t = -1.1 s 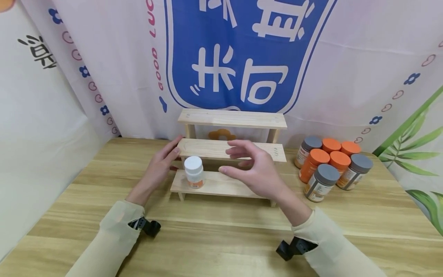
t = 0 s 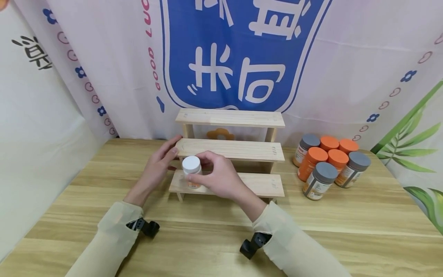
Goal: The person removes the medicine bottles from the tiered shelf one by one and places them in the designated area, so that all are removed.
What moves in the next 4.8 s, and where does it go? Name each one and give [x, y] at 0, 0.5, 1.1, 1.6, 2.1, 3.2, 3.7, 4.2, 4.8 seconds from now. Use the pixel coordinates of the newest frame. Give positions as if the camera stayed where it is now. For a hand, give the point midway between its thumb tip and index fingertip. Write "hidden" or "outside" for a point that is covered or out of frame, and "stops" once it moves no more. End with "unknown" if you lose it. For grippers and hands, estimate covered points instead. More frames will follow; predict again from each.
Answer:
small white medicine bottle with white cap: [192, 172] [199, 167] [219, 159] [247, 151] [276, 146] [338, 153] [354, 163] [351, 175] [339, 187]
right hand: [183, 168] [189, 163] [210, 152] [239, 144] [268, 139] [332, 148] [348, 156] [343, 170] [333, 181]

